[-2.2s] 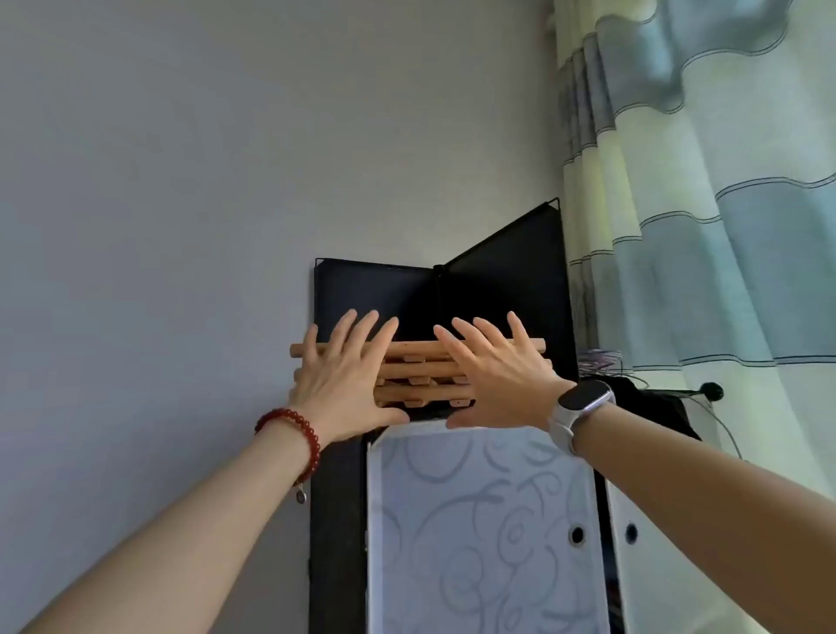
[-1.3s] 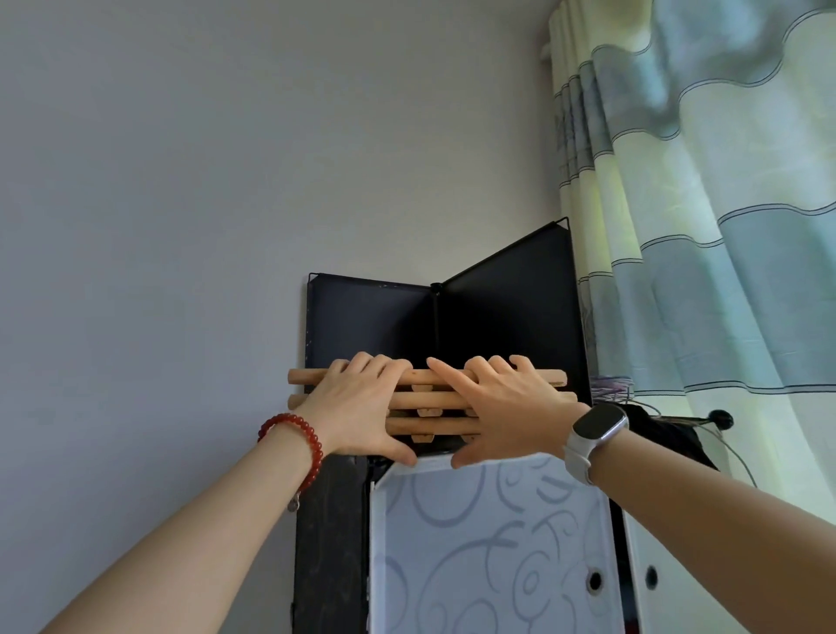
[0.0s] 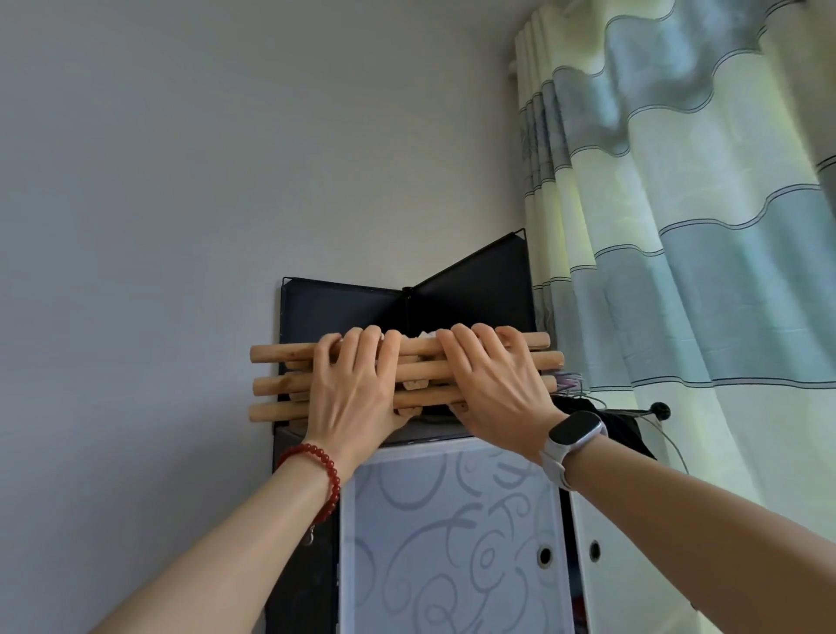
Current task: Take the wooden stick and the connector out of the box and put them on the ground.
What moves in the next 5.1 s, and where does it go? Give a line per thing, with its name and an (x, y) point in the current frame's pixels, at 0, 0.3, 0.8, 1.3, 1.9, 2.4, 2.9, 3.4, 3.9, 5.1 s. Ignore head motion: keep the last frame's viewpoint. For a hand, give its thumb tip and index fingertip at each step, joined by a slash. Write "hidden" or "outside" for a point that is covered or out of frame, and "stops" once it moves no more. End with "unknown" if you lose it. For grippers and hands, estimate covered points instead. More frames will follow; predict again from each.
slatted wooden panel: (411, 346) (443, 323) outside hidden hidden hidden hidden hidden hidden hidden
slatted wooden panel: (415, 373) (452, 352) outside hidden hidden hidden hidden hidden hidden hidden
slatted wooden panel: (415, 399) (453, 383) outside hidden hidden hidden hidden hidden hidden hidden
left hand: (407, 402)/(386, 340) (441, 384)/(414, 309) outside unknown
right hand: (459, 400)/(447, 336) (505, 384)/(493, 308) outside unknown

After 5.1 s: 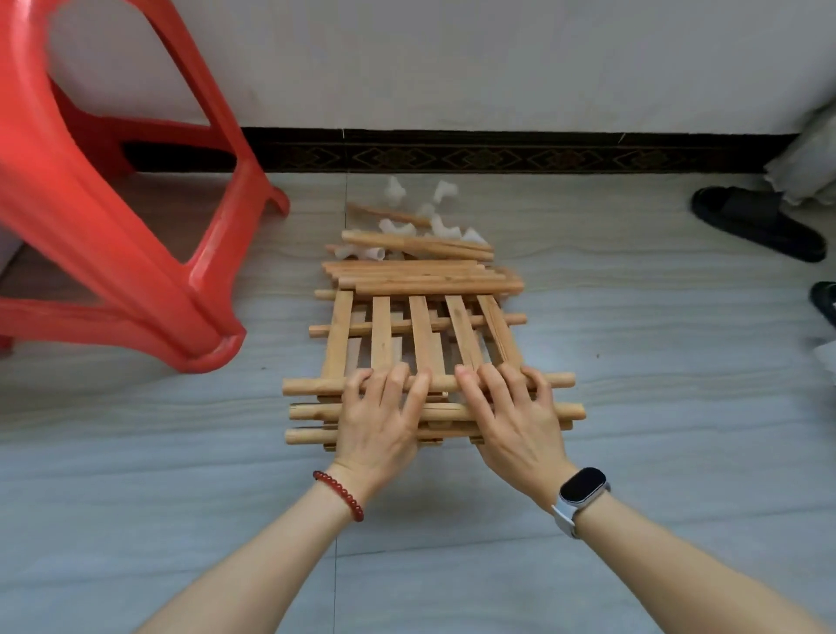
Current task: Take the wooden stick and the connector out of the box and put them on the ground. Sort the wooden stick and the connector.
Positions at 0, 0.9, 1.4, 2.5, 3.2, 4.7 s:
slatted wooden panel: (422, 320) (416, 358) (415, 346) stops
slatted wooden panel: (434, 373) (418, 391) hidden hidden hidden hidden
slatted wooden panel: (434, 425) (419, 415) hidden hidden hidden hidden
bunch of wooden sticks: (421, 272) (410, 322) (409, 371) (419, 399) hidden (418, 408)
small wooden mallet: hidden hidden hidden hidden outside (570, 327)
white plastic connector: hidden (379, 315) (359, 292) stops
left hand: (403, 412)/(419, 367) (390, 501)/(399, 450) (410, 420)/(407, 376) (396, 432)/(398, 373) outside (441, 353)/(437, 309)
right hand: (482, 412)/(466, 362) (471, 485)/(436, 445) (436, 427)/(431, 381) (445, 345)/(440, 308) outside (575, 389)/(563, 384)

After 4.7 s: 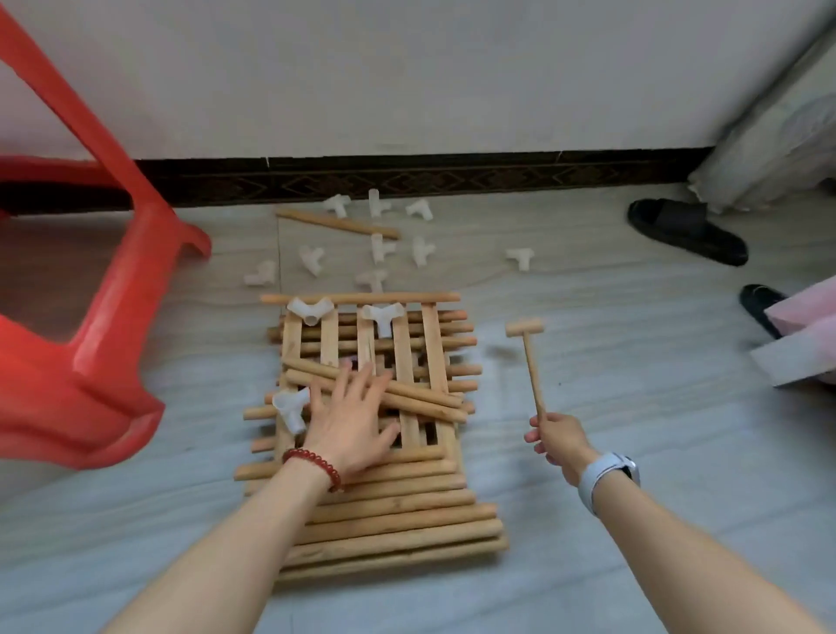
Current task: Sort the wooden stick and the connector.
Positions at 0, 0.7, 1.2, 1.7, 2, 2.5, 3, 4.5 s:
bunch of wooden sticks: (379, 484) (381, 481) (377, 482) (378, 486) (383, 485) (396, 502) (350, 438) outside
left hand: (400, 415)/(390, 362) (399, 531)/(388, 409) (362, 560)/(351, 465) (371, 536)/(350, 468) (372, 535)/(355, 478) (359, 533)/(372, 495) (302, 538)/(300, 494) (166, 566)/(113, 531)
right hand: (544, 430)/(531, 426) (406, 470)/(397, 404) (405, 507)/(389, 419) (407, 515)/(407, 473) (407, 517)/(404, 484) (431, 487)/(433, 474) (417, 405)/(413, 397) (297, 473)/(274, 452)

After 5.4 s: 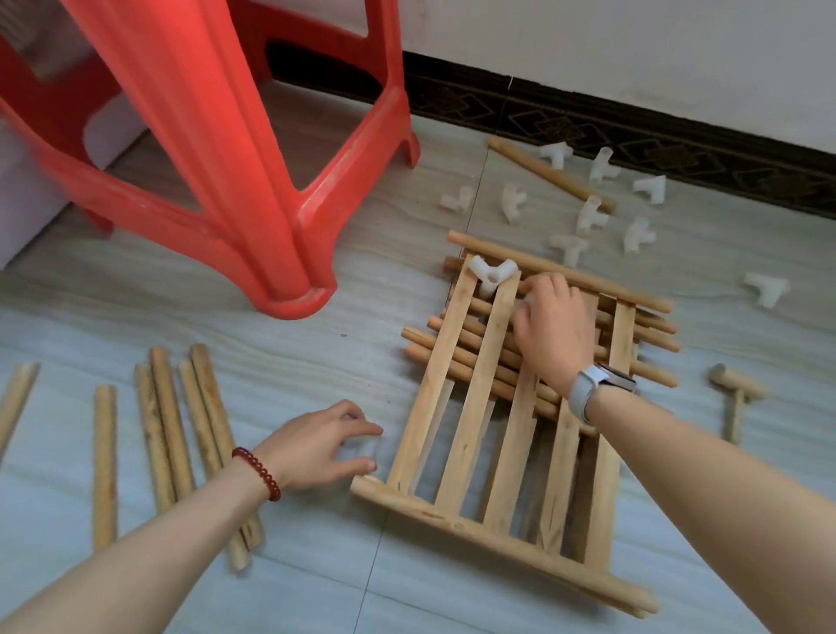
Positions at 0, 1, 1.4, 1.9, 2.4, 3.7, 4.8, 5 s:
slatted wooden panel: (525, 399) (525, 399) (525, 399) (529, 397) (822, 548) outside stops
bunch of wooden sticks: (536, 359) (536, 359) (536, 359) (536, 359) (536, 359) (548, 379) (657, 448) (652, 444)
white plastic connector: (368, 446) (314, 354) (366, 365) (343, 339) stops
white plastic connector: (492, 273) (353, 361) (379, 384) (332, 363) stops
white plastic connector: (533, 298) (371, 348) (395, 382) stops
left hand: (388, 467)/(388, 427) (310, 346)/(318, 336) (367, 353)/(362, 338) (441, 393)/(432, 380) (714, 519)/(688, 508) (536, 416)/(565, 331) (516, 404)/(474, 336) (495, 399)/(443, 342)
right hand: (526, 297)/(525, 281) (353, 362)/(358, 336) (436, 359)/(433, 330) (601, 417)/(611, 416) outside (566, 416)/(581, 337) (634, 485)/(698, 477) (633, 448)/(663, 412)

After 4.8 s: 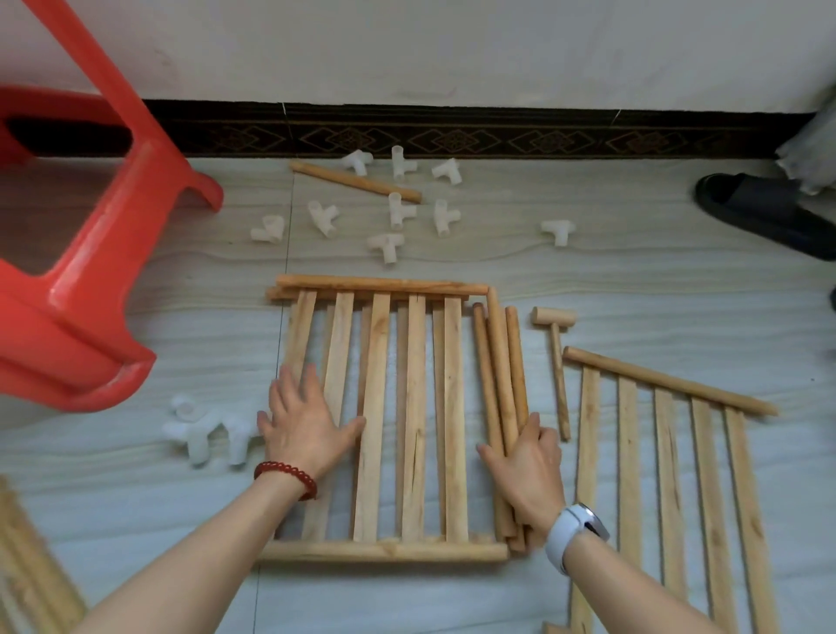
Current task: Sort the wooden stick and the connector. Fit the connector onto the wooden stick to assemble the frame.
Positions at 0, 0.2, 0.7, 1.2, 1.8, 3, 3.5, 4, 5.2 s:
slatted wooden panel: (372, 416) (373, 414) (402, 364) (647, 496) (634, 447) stops
slatted wooden panel: hidden hidden (372, 429) (372, 429) (367, 417) (305, 428) (292, 442) (309, 427) (341, 404)
white plastic connector: (240, 435) (240, 435) (240, 435) (240, 435) (230, 431) (37, 518) outside (3, 547) hidden
left hand: (361, 409)/(305, 359) (342, 411)/(278, 374) (358, 365)/(294, 319) (605, 479)/(573, 437) (289, 444)/(292, 415) (41, 511)/(47, 494) (9, 474)/(54, 473) outside/(29, 495) (220, 605)/(226, 556)
right hand: (484, 441)/(536, 411) (462, 411)/(481, 369) (484, 360)/(490, 357) (732, 526)/(754, 507) (411, 565)/(408, 561) (195, 570)/(213, 552) (148, 598)/(204, 579) (168, 569)/(210, 551) (296, 622)/(297, 604)

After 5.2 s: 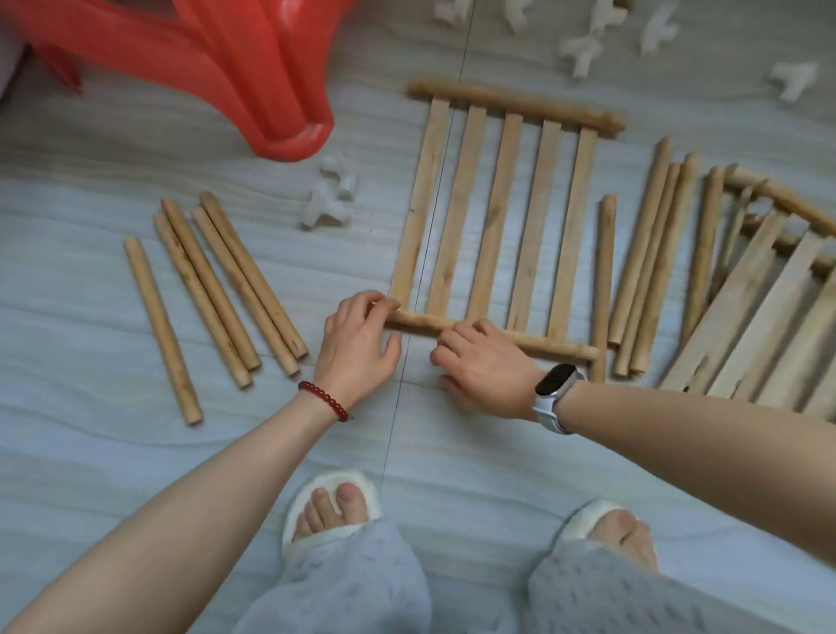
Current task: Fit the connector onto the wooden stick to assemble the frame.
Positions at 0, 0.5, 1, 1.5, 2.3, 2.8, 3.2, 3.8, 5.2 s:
white plastic connector: (323, 207) (323, 207) (323, 207) (323, 207) (323, 207) (323, 207) (323, 207) (323, 207) (303, 228)
white plastic connector: hidden outside outside outside (453, 277) (354, 250) (317, 275) (334, 271) (328, 293)
left hand: (397, 335)/(396, 307) (438, 421)/(464, 386) (449, 496)/(483, 447) (447, 479)/(467, 436) (440, 252)/(450, 274) (362, 238)/(355, 240) (325, 267)/(312, 267) (349, 264)/(346, 262) (304, 229)/(312, 205)
right hand: (448, 367)/(447, 357) (506, 514)/(502, 496) outside/(481, 587) outside (476, 284)/(474, 262) (417, 291)/(414, 272) (388, 300)/(384, 288) (385, 295)/(386, 286) (382, 234)/(410, 189)

